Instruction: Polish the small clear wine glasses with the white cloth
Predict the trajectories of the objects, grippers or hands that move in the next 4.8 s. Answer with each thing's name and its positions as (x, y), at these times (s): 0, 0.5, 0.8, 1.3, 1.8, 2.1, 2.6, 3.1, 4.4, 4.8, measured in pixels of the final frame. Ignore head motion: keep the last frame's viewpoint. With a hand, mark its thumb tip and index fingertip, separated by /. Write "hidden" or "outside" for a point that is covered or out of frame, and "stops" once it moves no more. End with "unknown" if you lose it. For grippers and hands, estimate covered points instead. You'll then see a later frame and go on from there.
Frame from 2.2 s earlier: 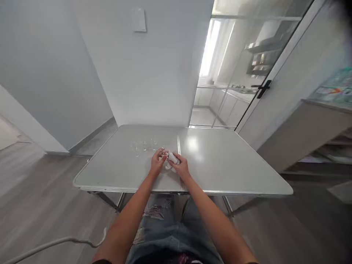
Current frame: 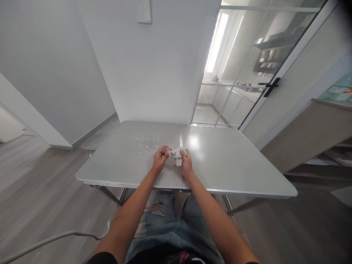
small clear wine glass: (169, 153) (165, 149) (167, 150) (168, 150) (168, 152) (168, 152) (168, 152) (166, 151) (169, 152) (200, 138)
left hand: (168, 153)/(168, 147) (165, 151)/(161, 144) (165, 151)/(161, 144) (168, 153)/(164, 145) (169, 153)/(165, 145) (168, 152)/(163, 145) (168, 152)/(164, 145) (165, 151)/(160, 144) (172, 155)/(168, 145) (173, 155)/(172, 161)
right hand: (182, 151)/(182, 152) (177, 153)/(176, 153) (175, 155)/(175, 152) (175, 155)/(177, 151) (174, 155)/(175, 154) (174, 155)/(177, 159) (174, 155)/(174, 154) (176, 156)/(178, 160) (171, 155)/(171, 156) (199, 140)/(199, 140)

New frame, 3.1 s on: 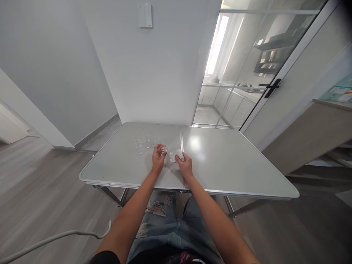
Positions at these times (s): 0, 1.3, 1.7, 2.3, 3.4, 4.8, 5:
small clear wine glass: (167, 152) (170, 153) (201, 139) (205, 142) (204, 146) stops
left hand: (166, 152)/(162, 145) (173, 156)/(169, 145) (174, 155)/(173, 161) (175, 157)/(173, 162) (177, 158)/(177, 151) (163, 147)/(156, 143) (162, 146)/(156, 143)
right hand: (177, 157)/(179, 161) (172, 156)/(172, 157) (200, 141)/(199, 141) (203, 146)/(204, 147) (186, 153)/(188, 150) stops

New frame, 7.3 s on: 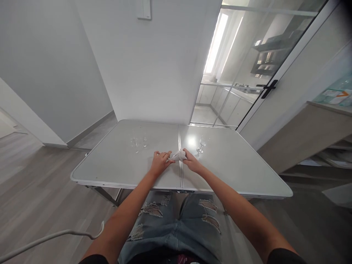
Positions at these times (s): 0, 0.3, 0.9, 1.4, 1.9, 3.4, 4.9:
white cloth: (180, 155) (181, 158) (180, 156) (181, 155) (179, 155) (180, 156) (175, 148)
right hand: (184, 161)/(182, 157) (184, 157)/(184, 153) (187, 164)/(183, 166) (182, 159)/(180, 157) (181, 158)/(179, 153) (182, 160)/(179, 160) (181, 148)/(174, 143)

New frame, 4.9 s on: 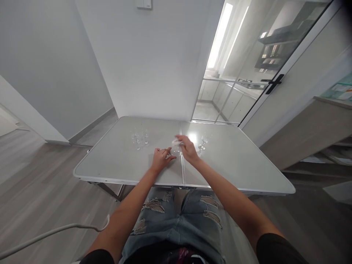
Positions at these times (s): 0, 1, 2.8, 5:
white cloth: (177, 144) hidden (173, 149) (163, 159)
small clear wine glass: (175, 150) (172, 151) (171, 147) (168, 146)
left hand: (174, 157)/(171, 149) (171, 153)/(168, 149) (167, 152)/(168, 146) (167, 150)/(168, 149)

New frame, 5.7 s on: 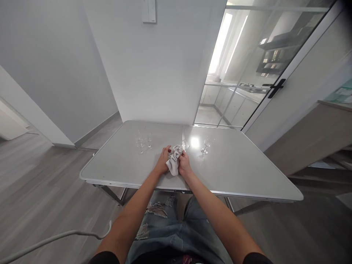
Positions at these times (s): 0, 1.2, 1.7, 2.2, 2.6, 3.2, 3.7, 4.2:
left hand: (174, 160)/(172, 147) (171, 155)/(170, 152) (176, 164)/(176, 155) (175, 164)/(174, 152) (177, 165)/(175, 151) (176, 161)/(175, 151) (177, 162)/(176, 152) (174, 160)/(172, 150)

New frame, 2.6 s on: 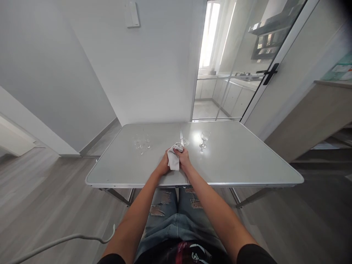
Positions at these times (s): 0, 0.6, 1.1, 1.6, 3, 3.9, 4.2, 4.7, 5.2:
small clear wine glass: (179, 147) (179, 147) (180, 147) (179, 147) (177, 147) (175, 147) (171, 146) (162, 145) (159, 147)
left hand: (176, 162)/(173, 149) (175, 158)/(173, 149) (176, 159)/(175, 150) (173, 157)/(171, 148) (167, 154)/(167, 147) (169, 154)/(168, 148) (169, 153)/(171, 150) (165, 151)/(168, 151) (163, 150)/(165, 150)

